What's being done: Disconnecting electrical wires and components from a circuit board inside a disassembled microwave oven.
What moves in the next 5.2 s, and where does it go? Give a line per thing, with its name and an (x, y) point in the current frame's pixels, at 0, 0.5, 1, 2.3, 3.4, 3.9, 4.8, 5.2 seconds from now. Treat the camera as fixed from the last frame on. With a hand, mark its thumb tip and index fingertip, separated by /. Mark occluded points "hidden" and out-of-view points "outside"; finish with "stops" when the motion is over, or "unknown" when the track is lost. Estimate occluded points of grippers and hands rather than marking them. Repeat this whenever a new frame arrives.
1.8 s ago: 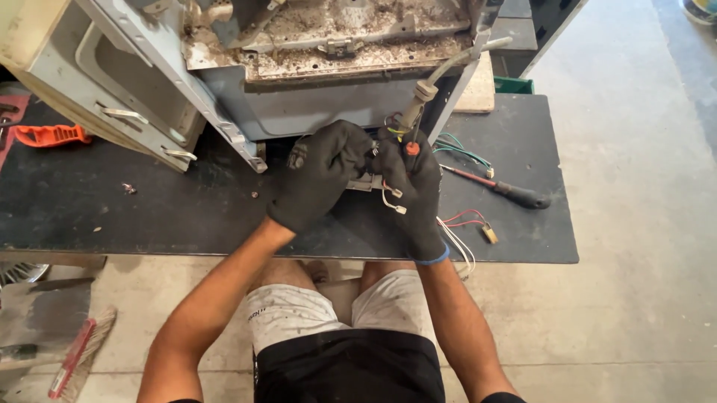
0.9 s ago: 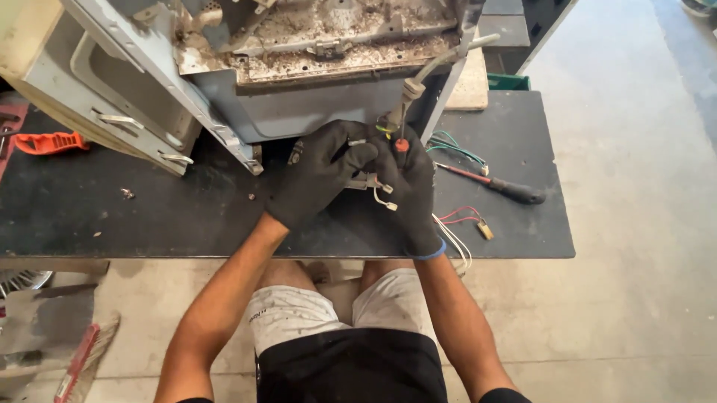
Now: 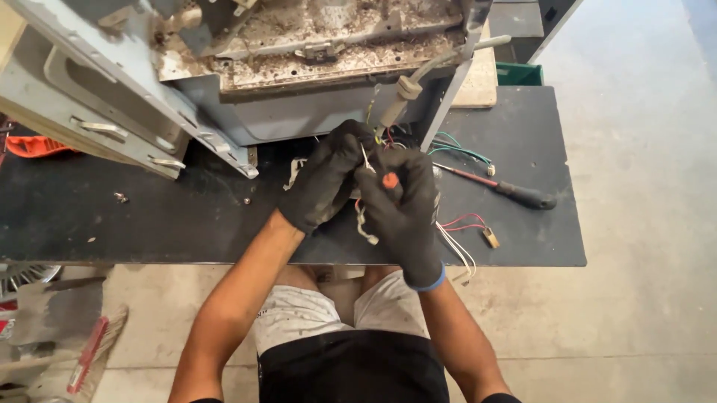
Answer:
small orange and black screwdriver: (390, 180) (376, 204) (375, 205) (528, 102) (451, 98) (442, 82) (483, 83) (505, 94)
white plastic switch bracket with wiring harness: (336, 179) (354, 169) (355, 169) (265, 170) stops
left hand: (357, 134)/(371, 142) (357, 139)/(366, 131) (353, 139)/(362, 140) (358, 61)/(367, 21) (400, 24)/(363, 33) (370, 33)/(369, 26) (425, 84)/(373, 32) (408, 64)/(364, 37)
right hand: (365, 173)/(380, 160) (360, 200)/(370, 195) (352, 204)/(364, 194) (530, 111)/(529, 91) (438, 109)/(439, 110) (446, 87)/(434, 98) (454, 103)/(491, 118) (476, 117)/(497, 87)

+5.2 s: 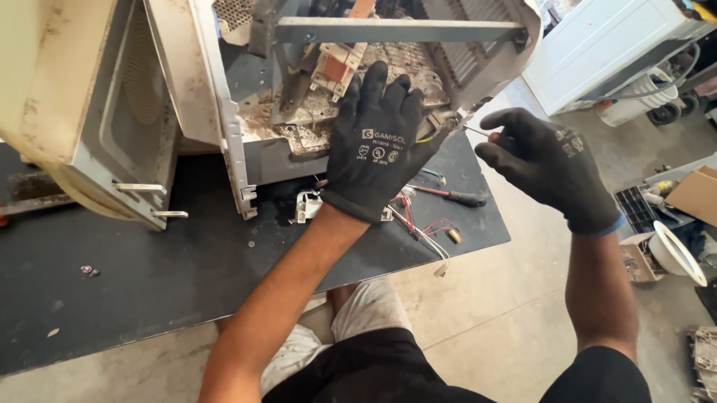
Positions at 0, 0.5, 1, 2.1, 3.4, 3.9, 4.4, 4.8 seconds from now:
small orange and black screwdriver: (494, 137) (503, 140) (477, 132) (471, 174) hidden hidden hidden (486, 186)
left hand: (451, 123)/(412, 105) (406, 99)/(411, 92) (402, 103)/(410, 91) (408, 227)/(394, 189) outside outside (309, 396)/outside (353, 343)/(350, 357)
right hand: (479, 151)/(486, 132) (479, 140)/(494, 138) (449, 125)/(466, 130) (458, 174)/(465, 174) unknown

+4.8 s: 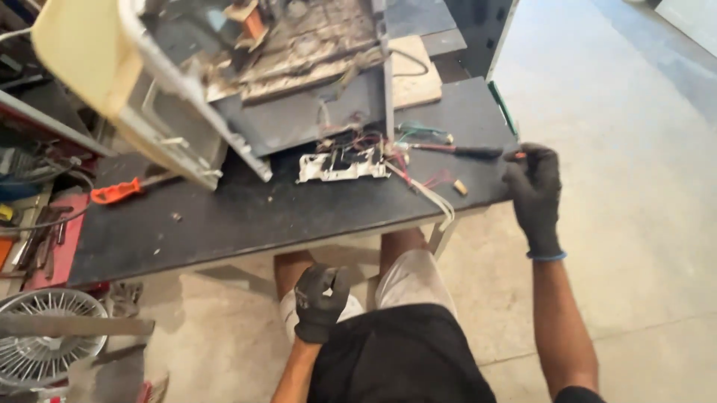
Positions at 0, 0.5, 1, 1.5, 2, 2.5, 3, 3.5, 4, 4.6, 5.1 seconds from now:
small orange and black screwdriver: (520, 156) (528, 177) (520, 188) (518, 186) (510, 155) (454, 78) (447, 75) (444, 39) (459, 26) (454, 30) (454, 36)
left hand: (341, 268)/(337, 282) (320, 184)/(322, 211) (316, 163)/(314, 195) (312, 164)/(308, 194) (335, 114)/(339, 116) (436, 21)/(434, 29) (430, 25)/(427, 40) (437, 44)/(437, 50) (432, 51)/(436, 47) (434, 53)/(438, 50) (433, 34)/(435, 37)
right hand: (513, 170)/(523, 152) (526, 185)/(533, 168) (520, 195)/(525, 180) (516, 197)/(523, 179) (500, 163)/(512, 141) (445, 87)/(454, 61) (439, 80)/(449, 56) (437, 63)/(445, 44) (473, 43)/(466, 40) (471, 32)/(470, 22) (454, 65)/(453, 45)

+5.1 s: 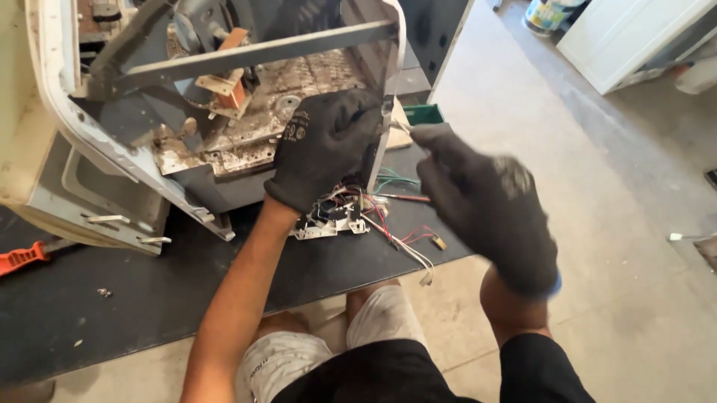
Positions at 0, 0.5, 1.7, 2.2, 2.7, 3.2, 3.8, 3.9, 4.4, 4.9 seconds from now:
small orange and black screwdriver: (412, 130) (449, 112) (408, 127) (418, 121) (418, 124) (416, 116) (415, 119) (416, 120) (415, 129) (418, 135)
left hand: (377, 115)/(376, 112) (389, 106)/(364, 129) (375, 111)/(372, 115) (375, 113)/(355, 126) (374, 113)/(350, 127) (375, 113)/(347, 127) (375, 114)/(363, 120) (374, 115)/(363, 120) (368, 118)/(361, 122) (341, 119)/(349, 111)
right hand: (423, 162)/(412, 137) (459, 90)/(451, 82) (416, 146)/(407, 128) (427, 125)/(412, 123) (425, 131)/(411, 132) (421, 117)/(408, 120) (424, 124)/(409, 121) (424, 125)/(411, 121) (417, 135)/(407, 130) (420, 143)/(411, 133)

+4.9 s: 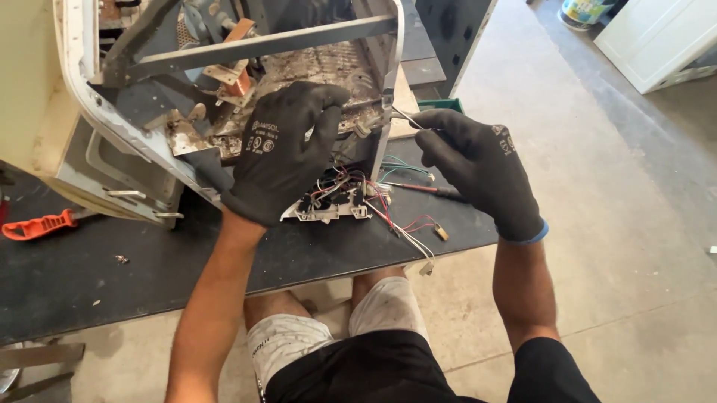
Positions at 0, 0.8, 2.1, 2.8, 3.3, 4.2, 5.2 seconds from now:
small orange and black screwdriver: (419, 128) (459, 145) (449, 168) stops
white plastic switch bracket with wiring harness: (327, 206) (327, 206) (282, 272) (201, 251) (162, 242) (173, 247) (167, 265)
left hand: (342, 109)/(351, 101) (302, 176)/(303, 164) (283, 285)/(254, 246) (196, 270)/(188, 271) (152, 263)/(158, 279) (137, 276)/(153, 268) (160, 291)/(165, 274)
right hand: (420, 136)/(414, 125) (458, 159)/(462, 149) (403, 261)/(413, 228) (407, 259)/(399, 254) (397, 247)/(391, 245) (407, 229)/(405, 226) (404, 221)/(399, 218)

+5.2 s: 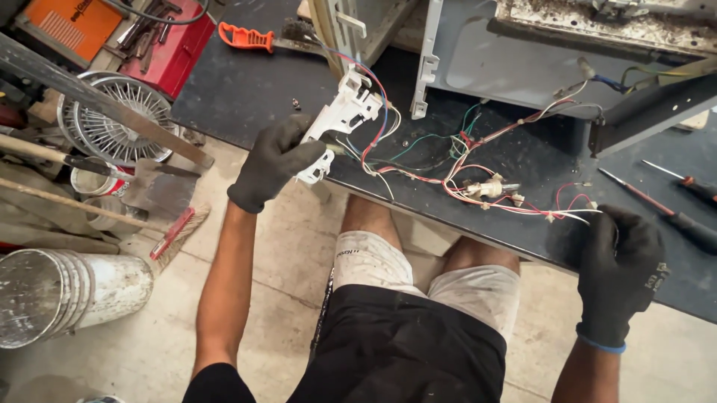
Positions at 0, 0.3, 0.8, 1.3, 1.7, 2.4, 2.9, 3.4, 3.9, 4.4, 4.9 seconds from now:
white plastic switch bracket with wiring harness: (336, 123) (356, 173) (326, 178) (314, 160) (312, 145) (329, 138) (331, 140) (341, 130) (354, 112) (363, 92) (357, 96)
left hand: (323, 144)/(333, 131) (335, 145)/(345, 141) (315, 166)/(323, 175) (303, 149)/(302, 146) (329, 137)/(324, 124) (308, 148)/(354, 117) (298, 136)/(321, 121) (343, 173)/(326, 134) (348, 143)/(343, 108) (347, 126)/(340, 107) (327, 199)/(310, 185)
right hand: (606, 218)/(599, 212) (605, 219)/(598, 211) (606, 218)/(598, 213) (607, 218)/(598, 211) (603, 215)/(592, 210) (598, 215)/(593, 209) (599, 216)/(592, 212) (602, 218)/(594, 213) (594, 215)/(594, 209) stops

